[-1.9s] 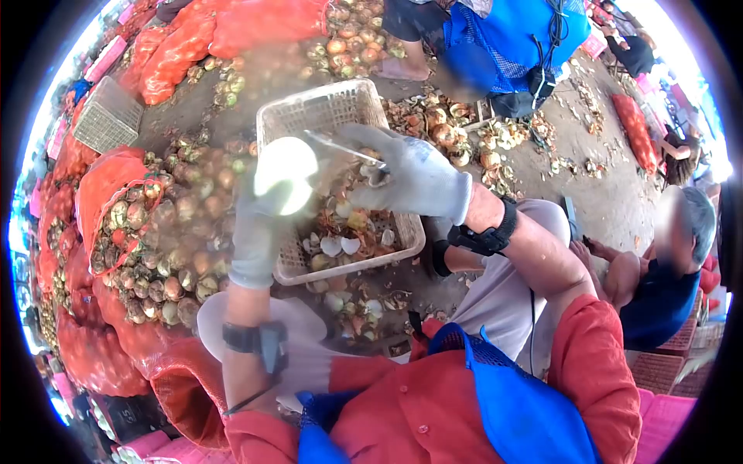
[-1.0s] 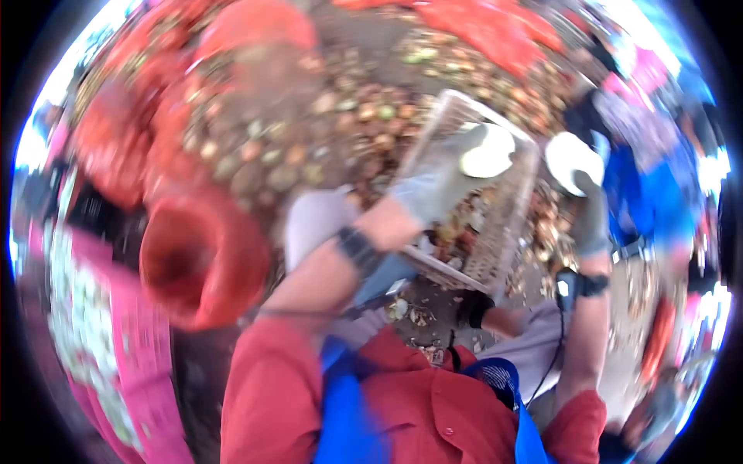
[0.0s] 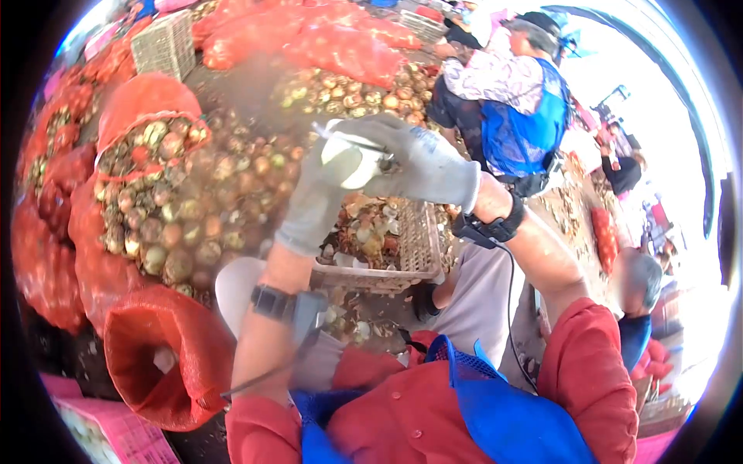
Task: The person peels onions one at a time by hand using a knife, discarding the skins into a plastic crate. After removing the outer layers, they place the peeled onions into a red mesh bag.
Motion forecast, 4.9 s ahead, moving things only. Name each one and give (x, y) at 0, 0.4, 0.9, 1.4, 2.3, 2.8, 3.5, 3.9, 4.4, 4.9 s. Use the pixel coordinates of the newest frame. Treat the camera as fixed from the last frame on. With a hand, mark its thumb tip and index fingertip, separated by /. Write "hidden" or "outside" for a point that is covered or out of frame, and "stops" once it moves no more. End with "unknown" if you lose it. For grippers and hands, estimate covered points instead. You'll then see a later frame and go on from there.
curved peeling knife: (362, 147) (406, 161) (448, 128) (443, 147) (445, 171) (433, 161) (455, 164) (444, 162) (424, 167) (446, 132)
peeled white onion: (348, 159) (389, 172) (400, 162) (390, 149) (407, 169) (391, 159) (412, 168) (388, 155) (380, 149) (389, 164)
left hand: (352, 148)/(365, 134) (407, 180)/(410, 144) (408, 171)/(401, 133) (394, 165)/(387, 119) (405, 176)/(413, 147) (395, 169)/(393, 136) (420, 176)/(417, 155) (394, 171)/(388, 133) (387, 166)/(377, 127) (394, 167)/(395, 151)
right hand: (367, 187)/(346, 127) (412, 184)/(392, 144) (436, 136)/(425, 138) (437, 144)/(430, 135) (439, 183)/(438, 205) (437, 168)/(427, 161) (447, 173)/(444, 196) (431, 167)/(424, 143) (424, 179)/(418, 157) (446, 142)/(447, 143)

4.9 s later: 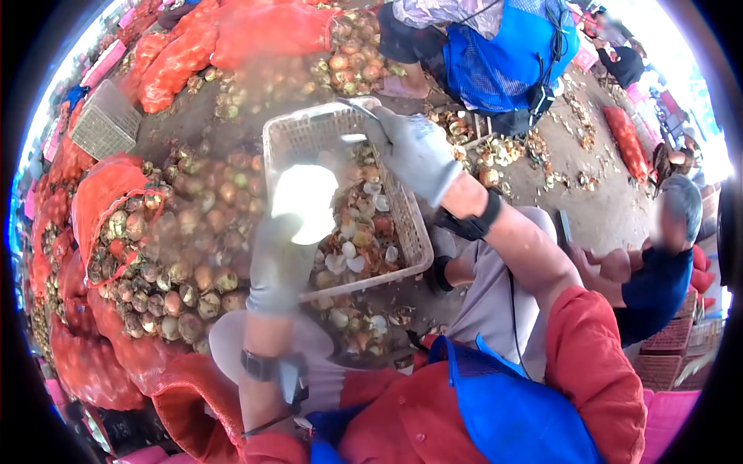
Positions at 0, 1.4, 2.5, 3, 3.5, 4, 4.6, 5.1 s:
curved peeling knife: (371, 116) (352, 179) (330, 162) (317, 143) (336, 145) (308, 221) (306, 222) (312, 165)
peeled white onion: (304, 203) (178, 418) hidden hidden hidden hidden hidden hidden
large onion: hidden hidden hidden (273, 174) (265, 195) (253, 210) (269, 198) (253, 202)
left hand: (311, 206)/(309, 178) (184, 386)/(170, 373) (269, 252)/(265, 239) (196, 197)/(219, 155) (287, 198)/(261, 162) (227, 206)/(247, 177) (240, 188)/(259, 168) (266, 195)/(239, 171)
right hand: (375, 131)/(379, 129) (345, 166)/(336, 189) (327, 176)/(325, 185) (287, 190)/(274, 143) (321, 174)/(309, 153) (301, 229)/(277, 229) (292, 224)/(305, 257) (302, 184)/(307, 210)

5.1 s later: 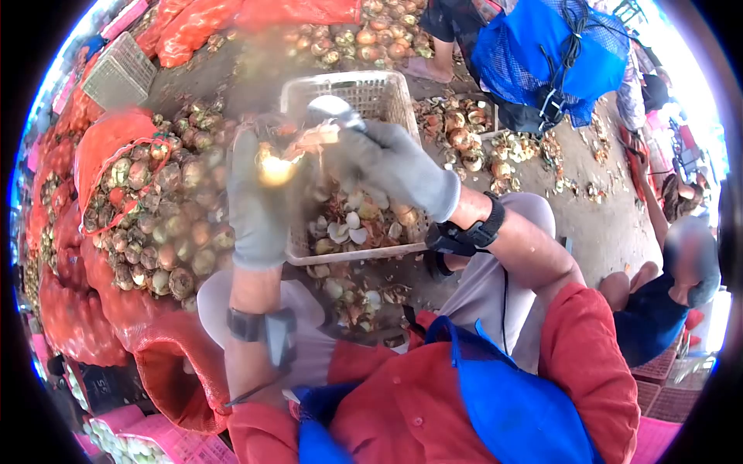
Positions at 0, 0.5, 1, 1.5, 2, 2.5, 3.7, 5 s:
curved peeling knife: (348, 119) (356, 114) (373, 98) (365, 129) (352, 174) (347, 199) (358, 172) (335, 117)
large onion: (276, 152) (287, 129) (298, 150) (295, 158) (314, 173) (316, 185) (282, 148) (243, 153)
left hand: (293, 145)/(264, 118) (311, 156)/(275, 110) (312, 165)/(285, 124) (289, 166)/(305, 146) (325, 185)/(313, 147) (341, 202)/(317, 154) (298, 168)/(281, 123) (237, 161)/(249, 142)
right hand: (336, 137)/(334, 167) (336, 122)/(347, 152) (337, 107)/(335, 132) (358, 156)/(348, 159) (368, 186)/(362, 162) (364, 184)/(359, 172) (363, 194)/(350, 203) (359, 116)/(342, 98)

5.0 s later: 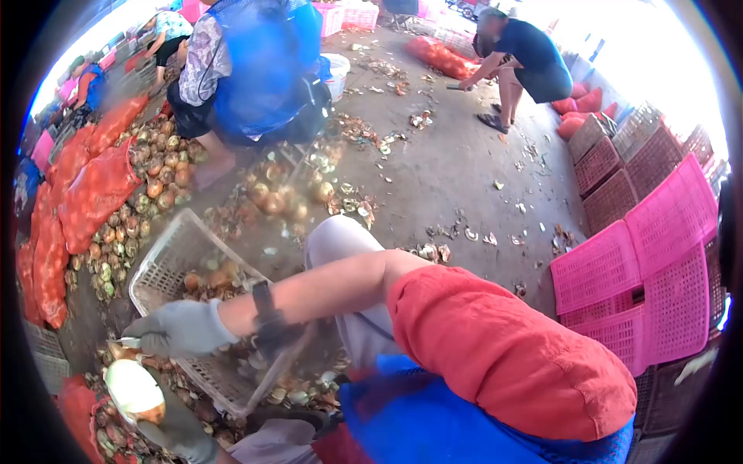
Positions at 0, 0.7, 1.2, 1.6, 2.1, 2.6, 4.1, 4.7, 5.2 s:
curved peeling knife: (137, 342) (131, 315) (134, 324) (129, 349) (138, 356) (137, 362) (124, 343) (119, 350) (119, 332)
large onion: (135, 391) (147, 370) (137, 382) (149, 382) (158, 386) (160, 390) (139, 391) (142, 389) (142, 384)
left hand: (135, 401)/(132, 378) (147, 366)/(137, 345) (149, 372)/(131, 368) (157, 380)/(136, 361) (161, 393)/(140, 354) (161, 397)/(139, 365) (147, 375)/(120, 366) (150, 376)/(127, 362) (148, 373)/(126, 351)
right hand: (143, 333)/(132, 321) (134, 356)/(112, 314) (144, 337)/(127, 304) (152, 357)/(119, 336) (153, 357)/(124, 345) (161, 367)/(126, 355) (155, 342)/(138, 315) (156, 346)/(130, 329) (153, 368)/(126, 351)

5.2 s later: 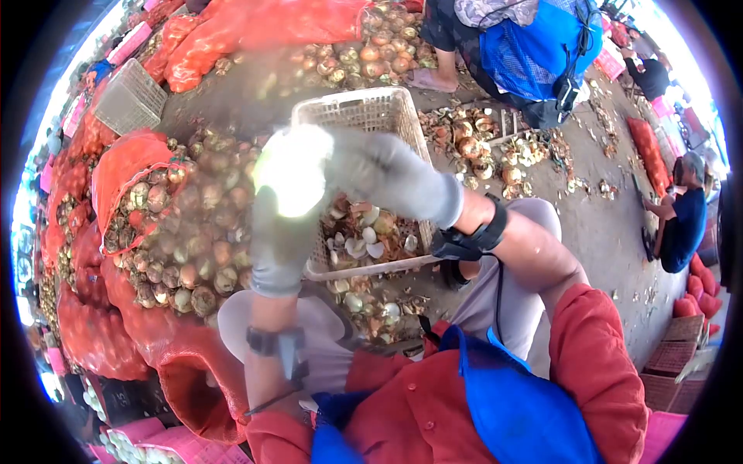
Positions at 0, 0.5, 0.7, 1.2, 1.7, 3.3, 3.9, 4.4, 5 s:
curved peeling knife: (321, 113) (361, 97) (380, 80) (367, 131) (439, 39) (358, 130) (358, 140) (358, 138) (293, 155)
large onion: (290, 174) (287, 176) (292, 196) (309, 176) (312, 179) (158, 333) hidden hidden hidden
thick white onion layer: hidden hidden hidden hidden (406, 88) (346, 151) hidden hidden hidden
left hand: (315, 170)/(302, 134) (326, 171)/(299, 136) (325, 176)/(301, 139) (315, 186)/(300, 132) (346, 179)/(329, 153) (161, 319)/(149, 309) (275, 309)/(274, 308) (283, 260)/(281, 262) (215, 213)/(209, 186)
right hand: (334, 171)/(313, 133) (362, 118)/(356, 137) (376, 93)/(372, 117) (343, 156)/(332, 115) (424, 61)/(396, 83) (366, 139)/(354, 134) (359, 154)/(354, 135) (366, 162)/(359, 140) (287, 186)/(285, 154)

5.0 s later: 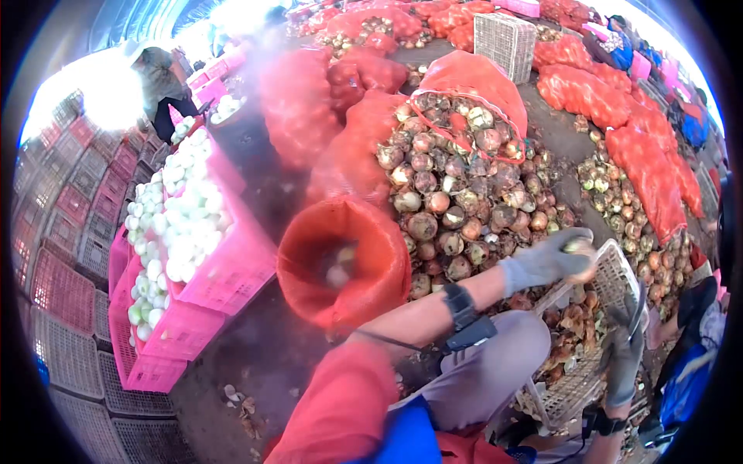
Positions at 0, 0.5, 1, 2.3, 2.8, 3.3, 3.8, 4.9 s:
curved peeling knife: (639, 311) (636, 339) (636, 317) (644, 323) (660, 317) (657, 316) (627, 349) (597, 337)
brown-skinned onion: (579, 258) (620, 345) (606, 283) (609, 278) (634, 311) (626, 301) (619, 304) (606, 348)
left hand: (585, 261)/(586, 235) (613, 365)/(639, 312) (609, 285)/(624, 269) (614, 292)/(617, 268) (622, 314)/(634, 275) (625, 326)/(636, 282) (616, 317)/(623, 303) (599, 368)/(617, 337)
right hand: (626, 321)/(630, 297) (633, 341)/(625, 328) (625, 353)/(625, 337) (624, 341)/(622, 330) (645, 322)/(635, 329) (639, 325)/(650, 300) (632, 340)/(622, 340) (617, 356)/(621, 345)

